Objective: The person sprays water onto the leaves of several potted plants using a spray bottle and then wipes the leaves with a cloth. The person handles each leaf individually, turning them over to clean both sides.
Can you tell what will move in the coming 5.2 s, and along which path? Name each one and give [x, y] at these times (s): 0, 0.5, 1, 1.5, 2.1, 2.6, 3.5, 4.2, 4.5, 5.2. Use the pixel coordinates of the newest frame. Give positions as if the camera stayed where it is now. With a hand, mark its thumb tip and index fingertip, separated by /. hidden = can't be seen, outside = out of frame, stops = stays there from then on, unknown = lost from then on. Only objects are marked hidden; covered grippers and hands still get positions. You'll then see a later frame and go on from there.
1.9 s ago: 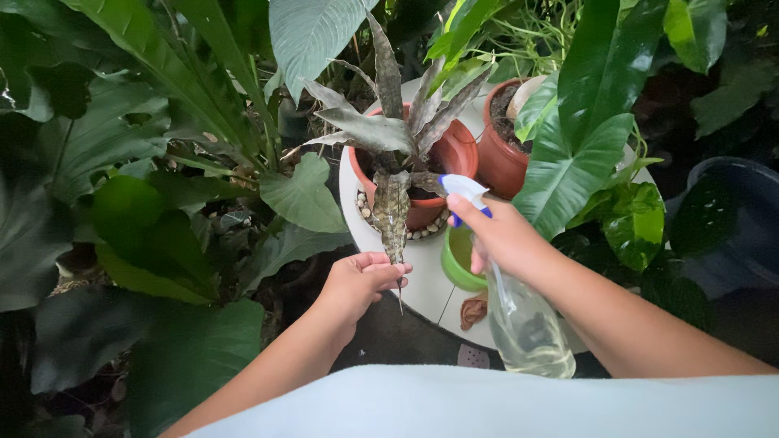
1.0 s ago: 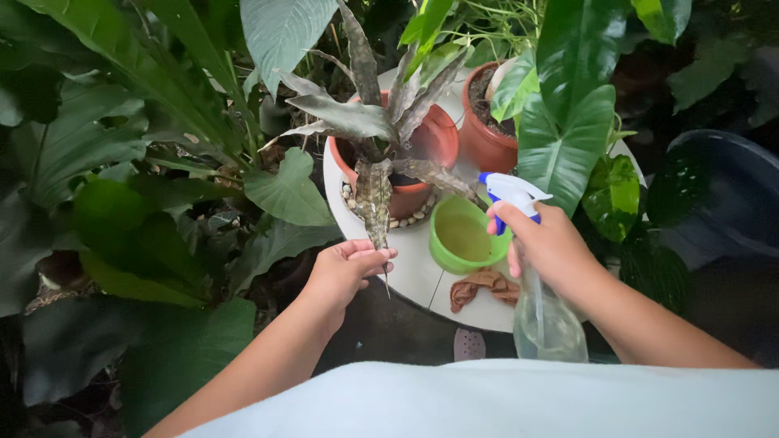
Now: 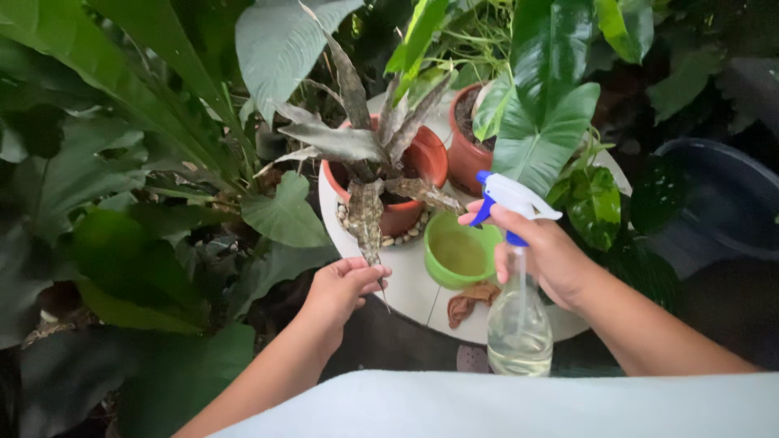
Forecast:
clear spray bottle with white and blue trigger: [519, 292] [506, 286] [527, 246] [480, 235] [441, 241] [454, 240] [492, 243] [452, 226] [437, 211] [411, 193]
left hand: [380, 270]/[380, 271] [349, 244]/[345, 238] [297, 195]/[298, 195] [279, 132]/[286, 150] [262, 148]/[272, 161] [259, 161]/[267, 176] [290, 227]/[298, 240] [360, 268]/[350, 275] [351, 265]/[340, 269] [252, 136]/[269, 159]
right hand: [497, 207]/[469, 210] [491, 185]/[461, 191] [471, 139]/[434, 157] [418, 136]/[395, 154] [389, 147]/[375, 158] [416, 144]/[404, 153] [451, 149]/[445, 185] [367, 131]/[377, 170] [358, 122]/[360, 147] [321, 123]/[319, 137]

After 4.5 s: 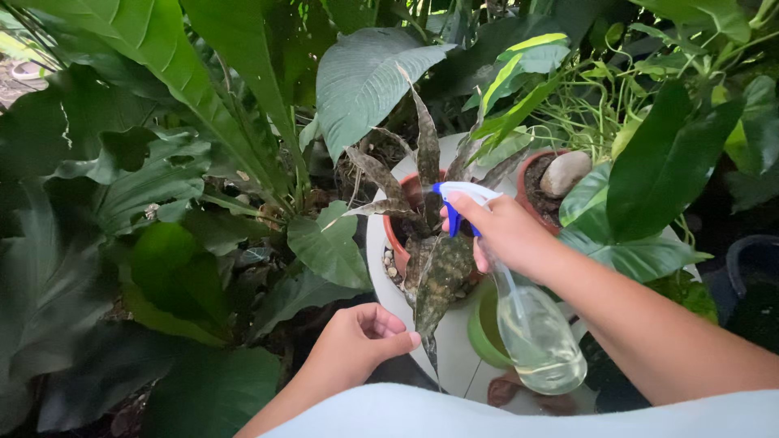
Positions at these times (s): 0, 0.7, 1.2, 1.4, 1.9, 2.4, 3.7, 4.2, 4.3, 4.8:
clear spray bottle with white and blue trigger: [521, 307] [497, 283] [503, 254] [499, 252] [501, 252] [491, 259] [532, 277] [521, 266] [522, 264] [539, 290]
left hand: [414, 341]/[399, 338] [337, 187]/[340, 200] [400, 288]/[364, 215] [401, 322]/[366, 238] [383, 316]/[373, 255] [365, 285]/[328, 194] [368, 289]/[346, 203] [372, 295]/[348, 208] [375, 295]/[348, 210] [374, 308]/[347, 223]
right hand: [452, 196]/[443, 214] [413, 190]/[402, 197] [428, 155]/[424, 178] [421, 151]/[432, 185] [426, 163]/[431, 187] [404, 175]/[414, 204] [467, 190]/[472, 213] [488, 167]/[482, 186] [490, 160]/[483, 180] [505, 168]/[495, 194]

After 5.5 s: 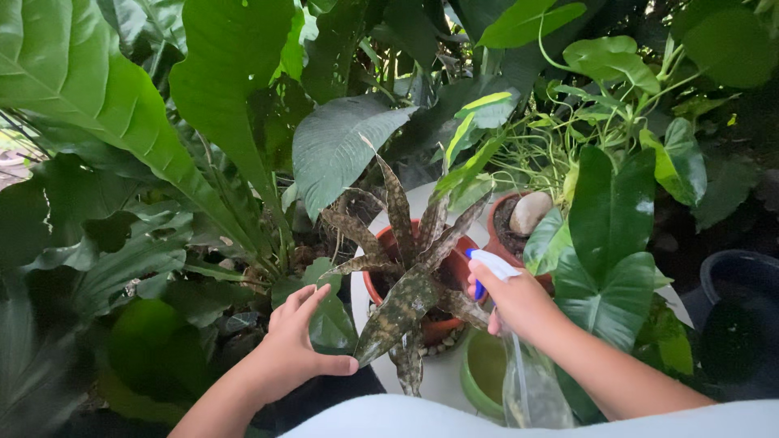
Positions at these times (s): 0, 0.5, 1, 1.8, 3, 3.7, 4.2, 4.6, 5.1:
clear spray bottle with white and blue trigger: [523, 365] [521, 350] [511, 327] [487, 295] [467, 257] [494, 300] [490, 303] [466, 291] [482, 281]
left hand: [353, 370]/[327, 284] [354, 360]/[330, 280] [347, 348]/[328, 262] [333, 344]/[310, 273] [325, 334]/[305, 266] [373, 172]/[394, 196] [404, 258]/[388, 226] [404, 282]/[385, 228] [410, 287]/[392, 205]
right hand: [477, 266]/[468, 273] [469, 243]/[473, 266] [484, 221]/[482, 246] [472, 189]/[464, 209] [445, 159]/[444, 178] [435, 221]/[442, 245] [428, 225]/[425, 240] [413, 194]/[416, 219] [423, 189]/[426, 211]

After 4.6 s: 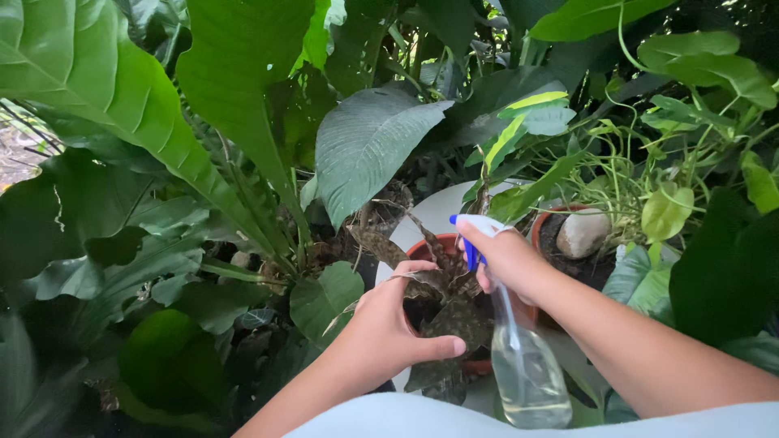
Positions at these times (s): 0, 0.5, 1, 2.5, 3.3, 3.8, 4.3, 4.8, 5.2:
clear spray bottle with white and blue trigger: [520, 343] [543, 338] [590, 410] outside outside outside outside outside outside
left hand: [460, 353]/[431, 270] [466, 355]/[447, 250] [448, 297]/[479, 240] [447, 268]/[439, 300] [693, 415]/[632, 422] [567, 437]/outside [359, 362]/[370, 383] [365, 371]/[374, 390] [370, 373]/[378, 397]
right hand: [461, 223]/[460, 248] [474, 219]/[475, 243] [515, 301]/[506, 320] outside [535, 409]/[546, 372] [522, 423]/outside [535, 387]/[523, 405] [591, 353]/[559, 375] [552, 382]/[527, 383]

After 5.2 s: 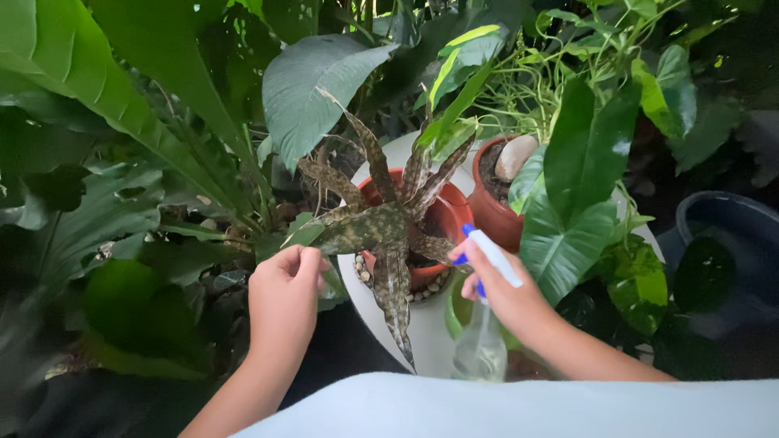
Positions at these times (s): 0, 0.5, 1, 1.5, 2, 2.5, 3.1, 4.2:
clear spray bottle with white and blue trigger: [482, 322] [429, 316] [438, 300] stops
small brown cloth: [526, 367] [526, 367] [526, 367] [509, 360] [553, 353] [524, 335] [604, 339] [508, 237]
left hand: [314, 254]/[324, 277] [317, 259]/[329, 278] [329, 248]/[344, 275] [482, 324]/[466, 345] [478, 330]/[471, 344] [421, 365]/[420, 383] [535, 323]/[515, 298] [429, 231]/[419, 211]
right hand: [469, 250]/[454, 261] [417, 303]/[428, 266] [489, 347]/[491, 303] [528, 381]/[517, 362] [507, 329]/[506, 297] [489, 303]/[488, 299] [530, 274]/[510, 280] [456, 175]/[449, 182]

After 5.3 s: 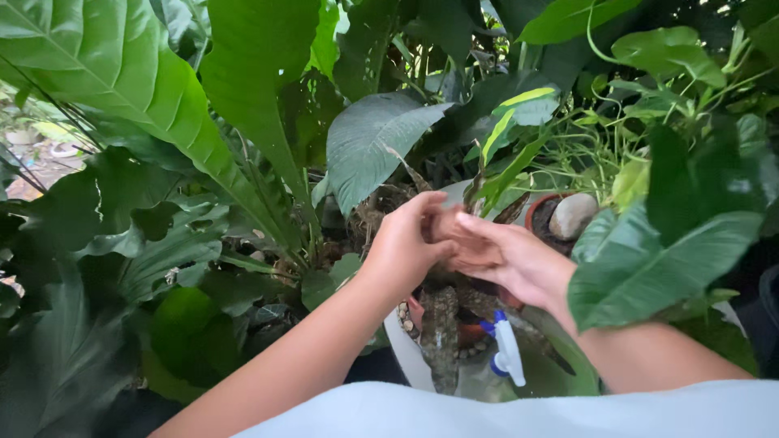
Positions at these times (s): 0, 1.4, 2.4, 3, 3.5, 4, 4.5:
small brown cloth: [460, 241] [443, 287] [458, 289] [442, 285] [454, 277] [441, 274] [410, 318]
left hand: [458, 250]/[445, 195] [381, 268]/[408, 283] [376, 298]/[391, 301] [369, 295]/[381, 294] [371, 291]/[387, 291] [352, 274]/[398, 289] [348, 274]/[408, 290]
right hand: [469, 222]/[454, 235] [432, 278]/[434, 270] [445, 278]/[441, 280] [429, 277]/[426, 278] [439, 260]/[439, 269] [431, 267]/[433, 272] [396, 305]/[390, 296]

